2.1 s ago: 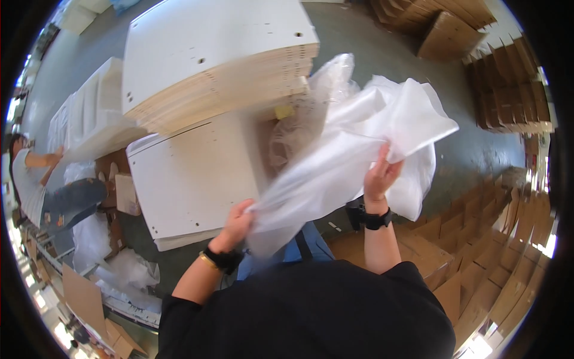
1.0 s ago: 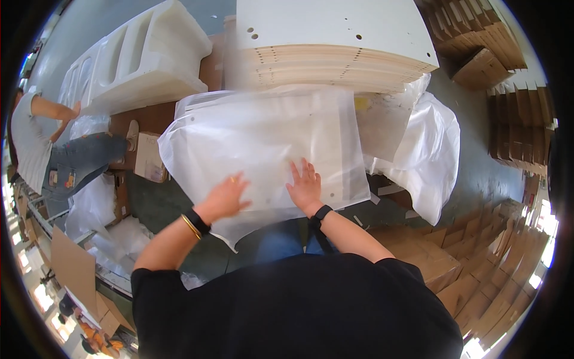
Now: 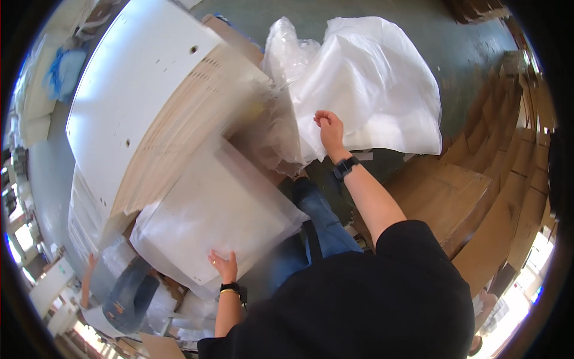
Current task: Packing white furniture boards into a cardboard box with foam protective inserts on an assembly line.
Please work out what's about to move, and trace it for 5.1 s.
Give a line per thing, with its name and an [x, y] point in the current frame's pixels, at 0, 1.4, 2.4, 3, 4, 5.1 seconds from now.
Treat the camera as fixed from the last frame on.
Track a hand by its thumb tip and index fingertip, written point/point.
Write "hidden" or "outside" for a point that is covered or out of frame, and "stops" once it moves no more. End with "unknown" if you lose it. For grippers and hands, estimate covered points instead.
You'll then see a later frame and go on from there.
white foam sheet: [215, 215] [214, 230] [215, 227] [211, 224] [201, 237] [205, 224]
long white foam strip: hidden hidden [318, 121] [324, 201] [204, 235] [213, 230]
left hand: [232, 254]/[210, 250] [227, 268]/[205, 264] [228, 263]/[206, 259] [236, 251]/[211, 252] [228, 249]/[211, 247] [190, 265]/[193, 265]
right hand: [320, 116]/[315, 112] [326, 124]/[328, 126] [319, 147]/[326, 151] [333, 231]/[303, 235] [246, 208]/[226, 201] [269, 200]/[274, 187]

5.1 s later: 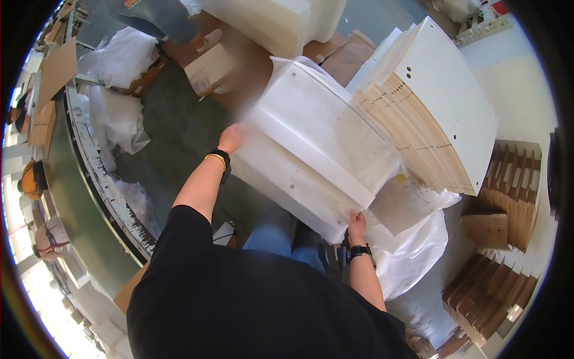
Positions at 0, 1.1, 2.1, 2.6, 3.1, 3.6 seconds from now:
white foam sheet: [316, 148] [263, 214] outside outside [154, 346] [153, 342]
white furniture boards: [314, 151] [270, 197] [172, 355] [161, 355] [154, 340] [153, 335]
long white foam strip: [309, 157] [276, 206] [164, 339] [153, 346] [152, 333] [151, 325]
left hand: [250, 127]/[241, 126] [186, 213]/[194, 226] outside outside [201, 346]/[206, 342] [206, 339]/[206, 337]
right hand: [352, 210]/[356, 209] [363, 229]/[362, 220] [125, 276]/[129, 266] [110, 307]/[110, 298] [114, 308]/[115, 300] [117, 297]/[118, 290]

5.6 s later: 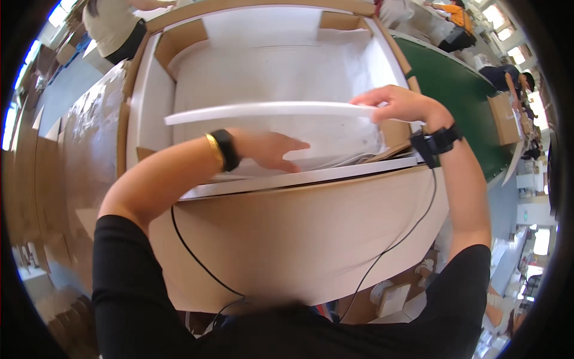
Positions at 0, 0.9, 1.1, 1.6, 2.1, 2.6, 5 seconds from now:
long white foam strip: [274, 109] [295, 166] [304, 164] [307, 164] hidden hidden hidden
left hand: [288, 166]/[307, 151] [211, 172]/[217, 169] [214, 170]/[217, 169] [228, 166]/[224, 161] [260, 170]/[262, 152] unknown
right hand: [380, 123]/[360, 110] [383, 156]/[372, 154] [398, 155]/[387, 154] [388, 157]/[396, 150] [389, 141]/[388, 118] unknown

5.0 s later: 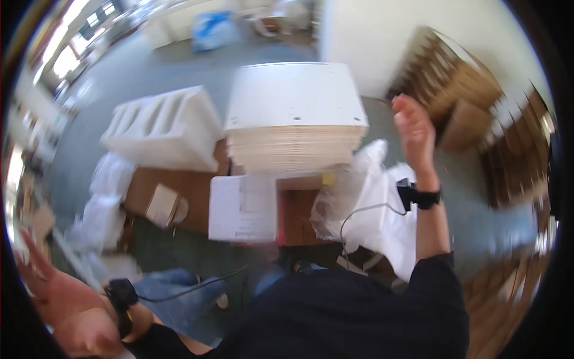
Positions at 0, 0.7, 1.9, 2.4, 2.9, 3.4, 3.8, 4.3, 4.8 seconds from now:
white foam sheet: hidden [409, 220] [386, 215] [375, 215] [355, 193] [330, 176] [307, 182] [271, 209] [269, 201]
left hand: [83, 311]/[26, 251] [265, 221]/[267, 218] [381, 211]/[380, 206] [376, 185]/[377, 188] [331, 130]/[329, 134] [233, 105]/[232, 110] [184, 122]/[181, 126] [173, 142]/[178, 143] [209, 142]/[205, 135]
right hand: [403, 123]/[403, 108] [369, 240]/[366, 241] [393, 212]/[389, 216] [384, 210]/[386, 208] [394, 206]/[397, 205] [387, 197]/[389, 197] [374, 237]/[375, 236] [351, 193]/[349, 193] [382, 140]/[377, 144]

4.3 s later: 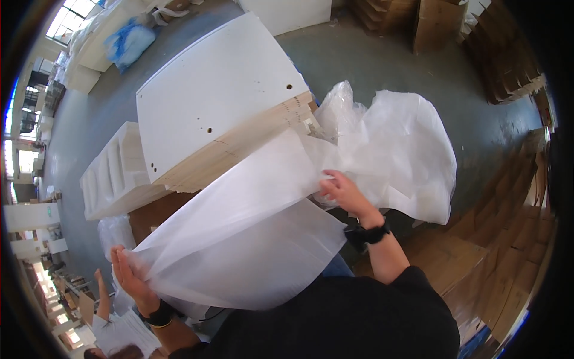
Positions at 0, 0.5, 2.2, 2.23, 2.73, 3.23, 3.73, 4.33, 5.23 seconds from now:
white foam sheet: [247, 229] [231, 218] [213, 95] [213, 95] [210, 95] [214, 96] [204, 146] [234, 244] [227, 231]
white furniture board: [220, 94] [220, 94] [220, 94] [220, 94] [210, 91] [215, 95] [201, 147] [222, 252] [221, 234]
left hand: [115, 254]/[119, 248] [142, 223]/[137, 213] [174, 134]/[157, 120] [174, 134]/[157, 121] [165, 149]/[155, 144] [162, 155]/[148, 156] [145, 211]/[156, 221] [180, 288]/[191, 296] [192, 268]/[196, 269]
right hand: [325, 180]/[324, 176] [339, 107]/[334, 114] [285, 77]/[291, 56] [284, 76]/[290, 54] [297, 61]/[313, 69] [316, 60]/[323, 75] [323, 128]/[335, 138] [305, 260]/[317, 260] [278, 232]/[280, 213]

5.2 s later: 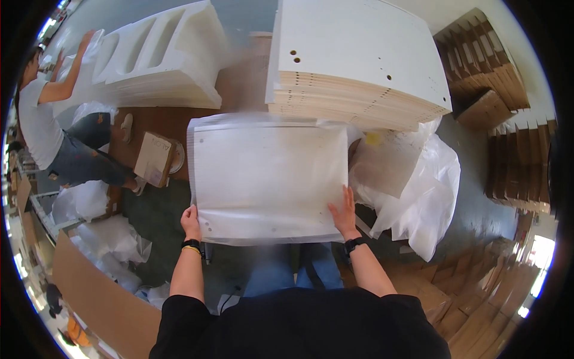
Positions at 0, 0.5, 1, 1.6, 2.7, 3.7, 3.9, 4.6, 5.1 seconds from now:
white foam sheet: [269, 180] [268, 182] [276, 248] stops
white furniture board: [359, 49] [359, 49] [358, 42] [377, 61] [291, 200] [271, 182] [283, 178] [352, 186] [352, 186]
white foam sheet: hidden hidden hidden hidden hidden hidden hidden [435, 195] [438, 223]
left hand: [192, 205]/[196, 208] [181, 205]/[173, 204] [268, 77]/[259, 70] [311, 105]/[304, 94] [203, 239]/[204, 248] [204, 216]/[205, 217] [205, 211]/[208, 221] [236, 205]/[230, 195] [392, 228]/[405, 228]
right hand: [331, 205]/[346, 186] [319, 197]/[326, 178] [445, 97]/[451, 103] [454, 113]/[450, 112] [369, 243]/[374, 236] [331, 223]/[343, 219] [331, 225]/[342, 222] [397, 198]/[402, 199] [395, 268]/[401, 257]

